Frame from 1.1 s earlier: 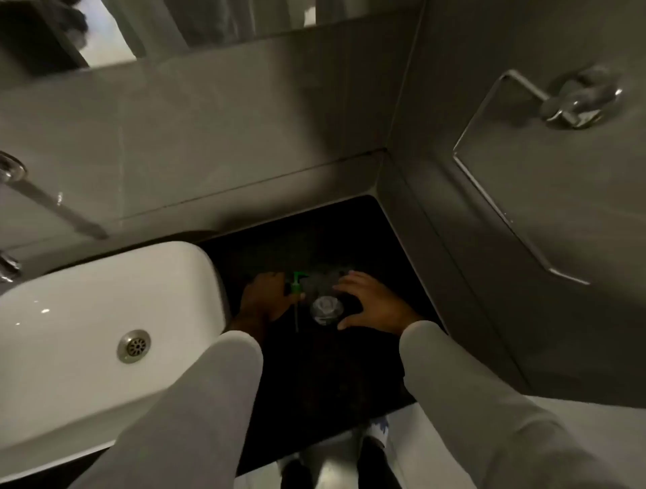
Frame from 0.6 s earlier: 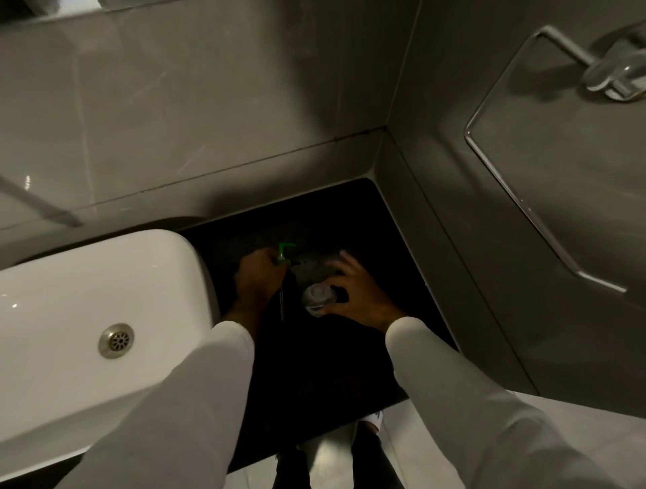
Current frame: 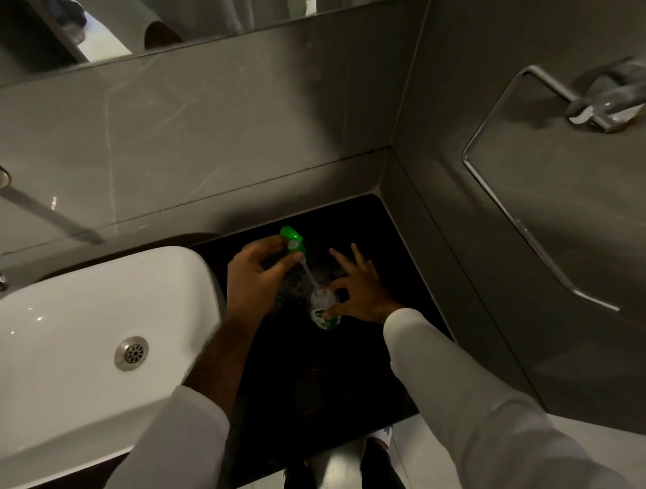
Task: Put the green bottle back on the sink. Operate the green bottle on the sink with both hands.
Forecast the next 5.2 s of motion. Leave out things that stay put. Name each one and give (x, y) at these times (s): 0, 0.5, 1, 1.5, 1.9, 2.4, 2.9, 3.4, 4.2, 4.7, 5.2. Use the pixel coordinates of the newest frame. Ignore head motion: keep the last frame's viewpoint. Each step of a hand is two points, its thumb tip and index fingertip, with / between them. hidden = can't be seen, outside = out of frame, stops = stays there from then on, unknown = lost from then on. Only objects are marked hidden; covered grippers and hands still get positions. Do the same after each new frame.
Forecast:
green pump dispenser top with tube: (295, 243) (318, 285) (322, 282) (321, 281) (318, 284) (320, 281) (318, 279) (319, 280) (311, 286) (313, 288) (317, 297)
left hand: (301, 258)/(294, 239) (319, 298)/(324, 281) (325, 303)/(310, 261) (319, 299)/(302, 271) (324, 293)/(320, 280) (321, 300)/(309, 269) (324, 297)/(313, 284) (329, 298)/(322, 294) (310, 279)/(311, 269) (323, 278)/(305, 284) (334, 285)/(309, 289)
right hand: (325, 313)/(330, 300) (323, 311)/(324, 294) (324, 309)/(327, 294) (320, 310)/(325, 289) (313, 313)/(318, 279) (324, 307)/(328, 294) (324, 307)/(326, 294) (321, 307)/(320, 283) (320, 305)/(320, 283) (322, 302)/(318, 281) (328, 315)/(322, 278)

